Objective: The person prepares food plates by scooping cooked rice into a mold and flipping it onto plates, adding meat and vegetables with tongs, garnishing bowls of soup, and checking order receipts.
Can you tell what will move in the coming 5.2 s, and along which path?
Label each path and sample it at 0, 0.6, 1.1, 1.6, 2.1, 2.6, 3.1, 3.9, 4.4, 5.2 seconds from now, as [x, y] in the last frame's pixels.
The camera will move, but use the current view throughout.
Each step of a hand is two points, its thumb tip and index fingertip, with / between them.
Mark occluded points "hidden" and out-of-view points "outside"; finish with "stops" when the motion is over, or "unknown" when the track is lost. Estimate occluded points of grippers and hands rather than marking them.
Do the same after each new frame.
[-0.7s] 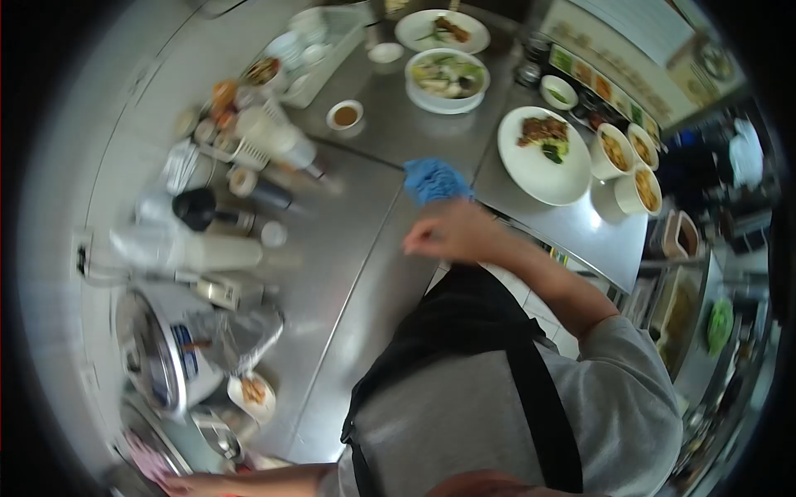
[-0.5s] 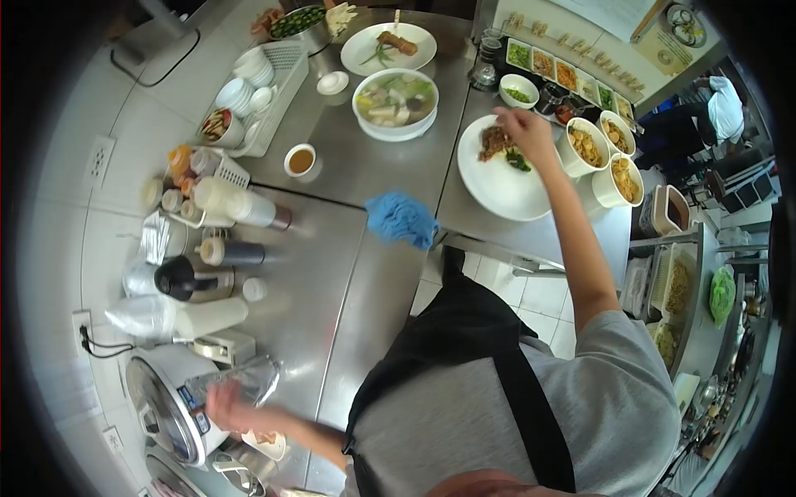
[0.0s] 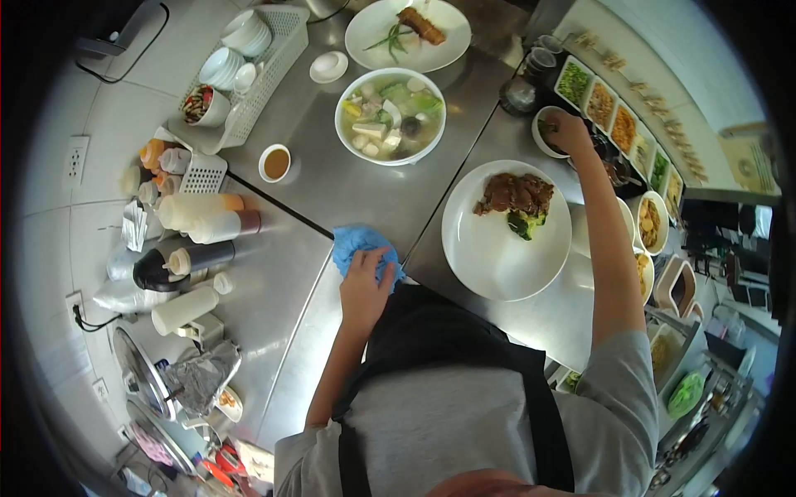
blue cleaning cloth: [363, 252] [366, 252] [365, 249] [366, 246] [368, 249] [370, 247] [373, 247] [362, 252] [342, 280] [346, 268]
left hand: [390, 266]/[386, 251] [379, 254]/[378, 246] [378, 252]/[377, 244] [378, 254]/[377, 246] [380, 256]/[380, 248] [379, 258]/[379, 248] [380, 256]/[380, 248] [380, 256]/[378, 249] [263, 184]/[262, 182] [97, 85]/[73, 86]
right hand: [546, 137]/[548, 122] [560, 130]/[559, 124] [403, 95]/[389, 89] [381, 110]/[373, 102] [595, 127]/[599, 130] [617, 117]/[614, 118] [618, 118]/[615, 115] [509, 88]/[493, 59] [607, 117]/[612, 117] [376, 266]/[374, 256]

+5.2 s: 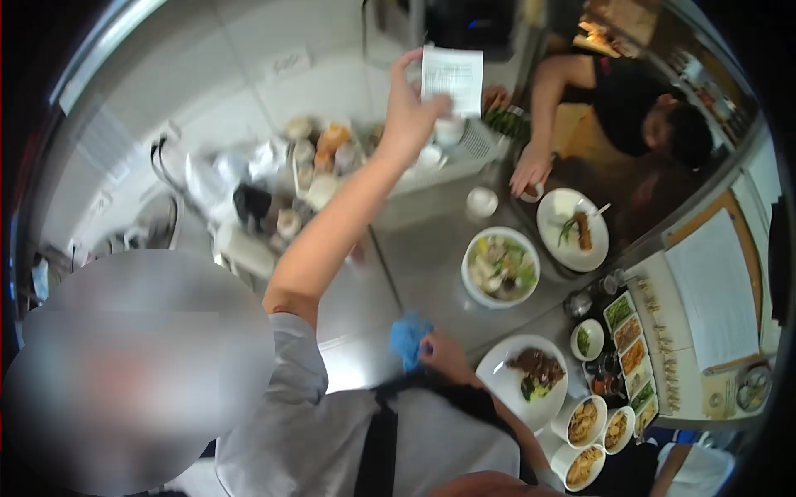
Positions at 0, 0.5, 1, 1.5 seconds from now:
white paper order receipt: [453, 82] [357, 310] stops
left hand: [450, 100]/[424, 61] [348, 321]/[352, 300] [352, 330]/[349, 304] [351, 329]/[345, 304]
right hand: [423, 354]/[425, 346] [362, 313]/[365, 313] [360, 315]/[363, 314] [384, 313]/[388, 308]

